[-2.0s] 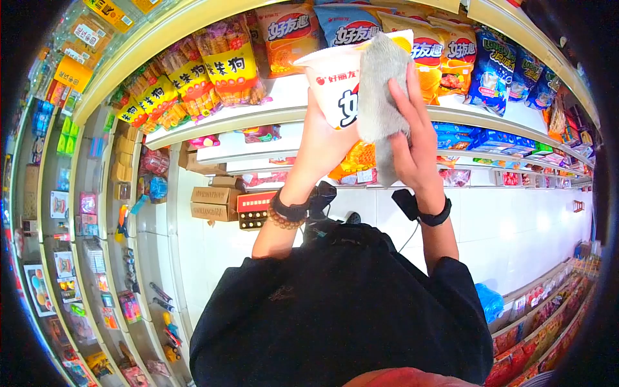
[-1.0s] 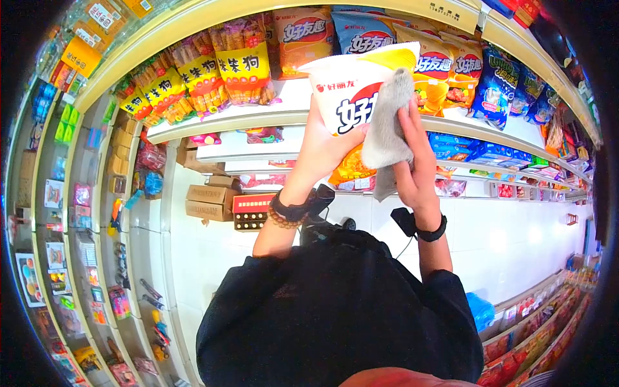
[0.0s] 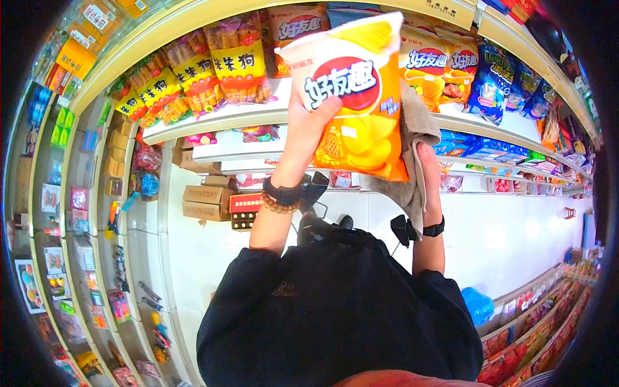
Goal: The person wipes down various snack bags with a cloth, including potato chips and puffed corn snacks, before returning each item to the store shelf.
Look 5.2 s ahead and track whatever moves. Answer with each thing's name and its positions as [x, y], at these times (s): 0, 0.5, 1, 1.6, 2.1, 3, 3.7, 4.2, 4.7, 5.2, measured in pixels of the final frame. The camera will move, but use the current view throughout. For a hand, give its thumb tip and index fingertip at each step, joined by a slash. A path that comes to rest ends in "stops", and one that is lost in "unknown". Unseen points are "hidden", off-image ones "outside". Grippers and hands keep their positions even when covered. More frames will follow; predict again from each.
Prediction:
grey cloth: [416, 140] [395, 131] [392, 107] [393, 119] [431, 99] [344, 137] [382, 135] [378, 137] [343, 125] [305, 123]
orange and white potato chip bag: [350, 99] [353, 86] [353, 114] [325, 89] [356, 114] [304, 86] [299, 55] [306, 58] stops
yellow and pink puffed corn stick bag: [238, 62] [238, 62] [238, 62] [238, 62] [238, 62] [238, 62] [238, 62] [238, 62] [238, 62] [206, 79]
left hand: [341, 98]/[320, 69] [331, 93]/[316, 76] [363, 139]/[343, 90] [302, 99]/[331, 83] [326, 121]/[355, 111] [301, 101]/[317, 90] [317, 65]/[273, 44] [337, 72]/[294, 48] [267, 62]/[213, 58] [223, 80]/[182, 73]
right hand: [421, 141]/[405, 127] [398, 151]/[390, 124] [401, 129]/[395, 82] [401, 144]/[399, 104] [437, 114]/[427, 91] [361, 176]/[346, 138] [398, 142]/[388, 119] [394, 141]/[385, 118] [359, 128]/[350, 106] [321, 123]/[316, 104]

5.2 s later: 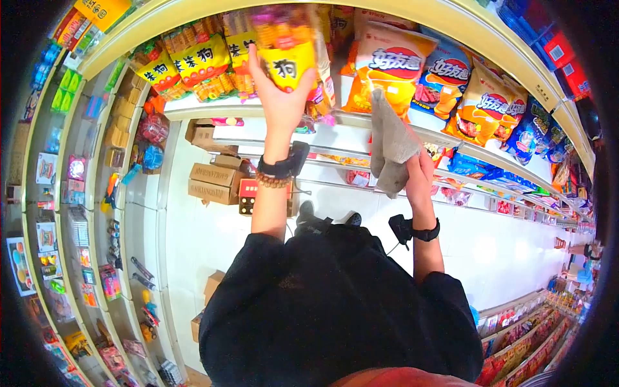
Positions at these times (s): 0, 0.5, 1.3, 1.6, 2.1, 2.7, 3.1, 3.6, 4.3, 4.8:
grey cloth: [391, 143] [344, 95] [251, 105] [256, 73] [268, 97] [235, 107] [236, 94] [265, 124] [256, 128] [299, 131]
yellow and pink puffed corn stick bag: [288, 63] [268, 100] [277, 129] [273, 133] [252, 109] [260, 105] [249, 99] [254, 90] [242, 92] [276, 94]
left hand: [314, 72]/[255, 47] [242, 114]/[265, 93] [255, 126]/[276, 111] [247, 145]/[272, 126] [225, 119]/[260, 108] [245, 121]/[257, 94] [247, 124]/[240, 90] [271, 129]/[226, 84] [260, 120]/[214, 81] [227, 118]/[216, 86]
right hand: [410, 149]/[404, 126] [369, 99]/[362, 76] [271, 141]/[246, 111] [275, 93]/[264, 55] [274, 126]/[279, 86] [259, 144]/[231, 110] [262, 126]/[237, 89] [279, 141]/[268, 98] [269, 149]/[260, 112] [269, 157]/[309, 99]

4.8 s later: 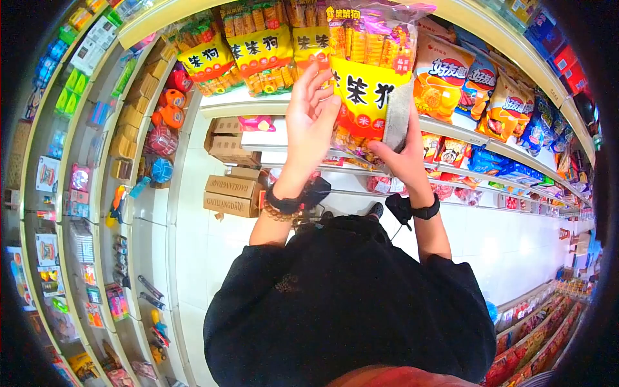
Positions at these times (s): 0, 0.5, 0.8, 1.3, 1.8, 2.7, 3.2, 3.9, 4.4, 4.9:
grey cloth: [398, 121] [398, 133] [368, 133] [379, 74] [352, 125] [357, 156] [368, 115] [366, 146] [384, 152] [388, 98]
yellow and pink puffed corn stick bag: [372, 85] [349, 112] [339, 109] [362, 128] [345, 105] [351, 97] [368, 119] [351, 88] [365, 87] [366, 112]
left hand: [338, 99]/[321, 66] [329, 128]/[338, 101] [330, 119]/[340, 106] [363, 147]/[360, 111] [342, 118]/[341, 97] [333, 103]/[352, 93] [378, 150]/[368, 108] [341, 101]/[333, 78] [340, 109]/[344, 84] [370, 135]/[351, 93]
right hand: [368, 145]/[403, 94] [382, 162]/[386, 117] [383, 167]/[369, 119] [386, 115]/[378, 71] [371, 144]/[351, 119] [364, 156]/[389, 109] [374, 114]/[386, 63] [370, 163]/[366, 119] [393, 144]/[399, 91] [403, 87]/[406, 34]

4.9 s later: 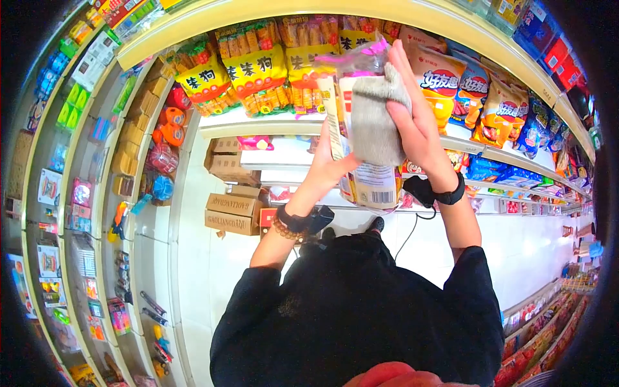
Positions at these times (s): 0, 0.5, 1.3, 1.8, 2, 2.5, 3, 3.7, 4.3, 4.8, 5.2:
grey cloth: [377, 116] [356, 158] [369, 154] [382, 97] [369, 144] [375, 162] [374, 124] [400, 146] [397, 101] [430, 111] [416, 128]
yellow and pink puffed corn stick bag: [358, 131] [325, 92] [336, 97] [351, 124] [336, 98] [351, 102] [350, 122] [353, 67] [372, 64] [385, 63] [375, 65]
left hand: [363, 153]/[343, 111] [339, 122]/[308, 93] [343, 144]/[336, 115] [362, 161]/[353, 122] [345, 141]/[339, 116] [351, 141]/[347, 118] [356, 155]/[349, 127] [368, 92]/[334, 72] [380, 102]/[371, 71] [394, 97]/[389, 69] [389, 96]/[378, 70]
right hand: [392, 105]/[392, 51] [371, 159]/[367, 110] [381, 153]/[389, 104] [392, 97]/[402, 51] [380, 142]/[380, 94] [387, 161]/[392, 118] [387, 125]/[387, 81] [407, 150]/[406, 116] [395, 87]/[394, 69] [452, 97]/[450, 81] [438, 109]/[433, 93]

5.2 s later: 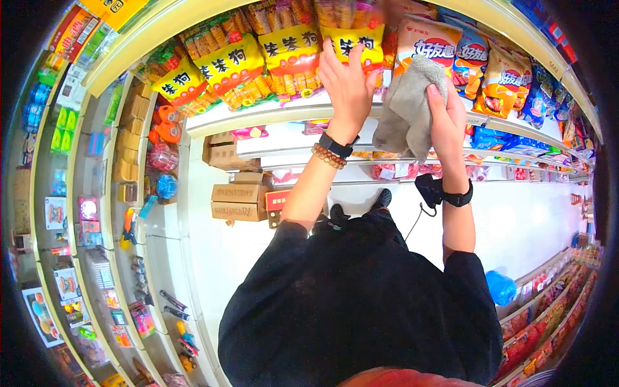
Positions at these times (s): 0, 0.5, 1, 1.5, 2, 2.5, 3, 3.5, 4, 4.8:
grey cloth: [408, 108] [393, 110] [379, 116] [376, 109] [388, 63] [338, 136] [329, 142] [347, 86] [335, 148] [395, 65]
yellow and pink puffed corn stick bag: [289, 46] [289, 46] [285, 46] [283, 44] [333, 100] [305, 94] [311, 90] [346, 142] [295, 96] [345, 130]
left hand: [376, 72]/[360, 47] [366, 73]/[344, 44] [318, 60]/[278, 37] [301, 55]/[265, 37] [331, 124]/[295, 74] [297, 105]/[316, 86] [310, 114]/[326, 96] [340, 146]/[340, 108] [289, 119]/[306, 87] [325, 152]/[346, 109]
right hand: [432, 86]/[425, 67] [413, 87]/[406, 70] [399, 92]/[391, 74] [392, 83]/[385, 69] [402, 48]/[390, 30] [352, 160]/[339, 134] [333, 175]/[311, 137] [352, 86]/[377, 6] [337, 163]/[356, 94] [408, 38]/[390, 15]

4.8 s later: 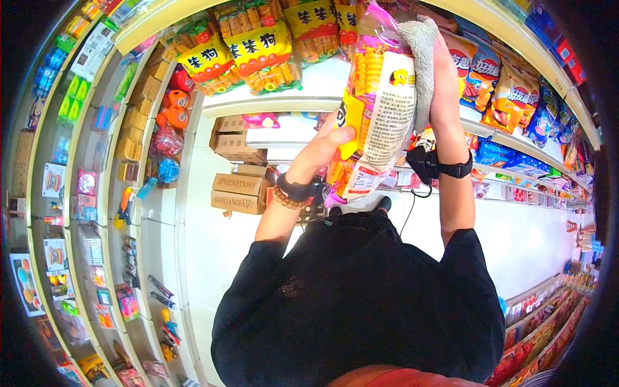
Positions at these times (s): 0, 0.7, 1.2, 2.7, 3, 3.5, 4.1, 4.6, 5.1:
grey cloth: [422, 63] [360, 133] [377, 152] [396, 134] [394, 133] [410, 125] [409, 67] [366, 118] [371, 140]
yellow and pink puffed corn stick bag: [375, 111] [340, 76] [349, 86] [378, 89] [370, 95] [362, 102] [378, 111] [341, 81] [340, 83]
left hand: [353, 131]/[371, 98] [338, 89]/[323, 61] [341, 98]/[338, 75] [346, 94]/[329, 65] [352, 109]/[347, 81] [346, 114]/[339, 85] [385, 138]/[366, 88] [347, 98]/[327, 71] [346, 96]/[329, 72]
right hand: [436, 40]/[420, 20] [363, 141]/[384, 92] [384, 134]/[389, 101] [398, 117]/[404, 94] [397, 122]/[401, 93] [409, 110]/[410, 88] [417, 49]/[422, 18] [376, 107]/[377, 72] [382, 129]/[383, 93]

